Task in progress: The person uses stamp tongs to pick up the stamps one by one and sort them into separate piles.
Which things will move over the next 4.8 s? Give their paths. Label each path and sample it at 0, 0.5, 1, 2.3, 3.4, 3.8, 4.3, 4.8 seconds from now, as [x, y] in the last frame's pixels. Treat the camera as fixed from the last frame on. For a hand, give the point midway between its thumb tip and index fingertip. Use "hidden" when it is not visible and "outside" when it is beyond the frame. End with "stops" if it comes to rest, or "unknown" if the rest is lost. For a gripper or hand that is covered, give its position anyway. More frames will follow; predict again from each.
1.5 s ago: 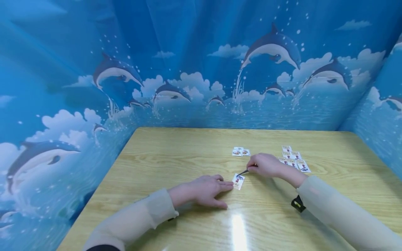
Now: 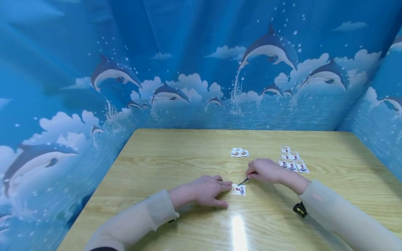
metal stamp tongs: [244, 181] [244, 187] [241, 184] [247, 183] [278, 170] [308, 167] [311, 168] [312, 170]
white illustrated stamp: [238, 190] [235, 194] [235, 195] [236, 185] [266, 171] [293, 167] [296, 169] [297, 170]
left hand: [231, 197] [231, 197] [231, 197] [231, 196] [223, 183] [208, 173] [186, 162] [167, 158]
right hand: [248, 180] [249, 185] [245, 182] [251, 182] [283, 170] [311, 167] [315, 169] [318, 170]

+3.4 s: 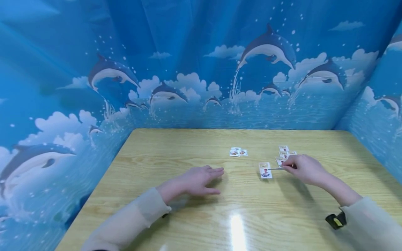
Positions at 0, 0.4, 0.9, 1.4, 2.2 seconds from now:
metal stamp tongs: [277, 169] [306, 166] [309, 167] [310, 169] [292, 173]
white illustrated stamp: [265, 170] [291, 167] [295, 169] stops
left hand: [222, 183] [207, 172] [184, 162] [166, 158] [184, 157]
right hand: [282, 169] [309, 166] [313, 168] [316, 169] [297, 178]

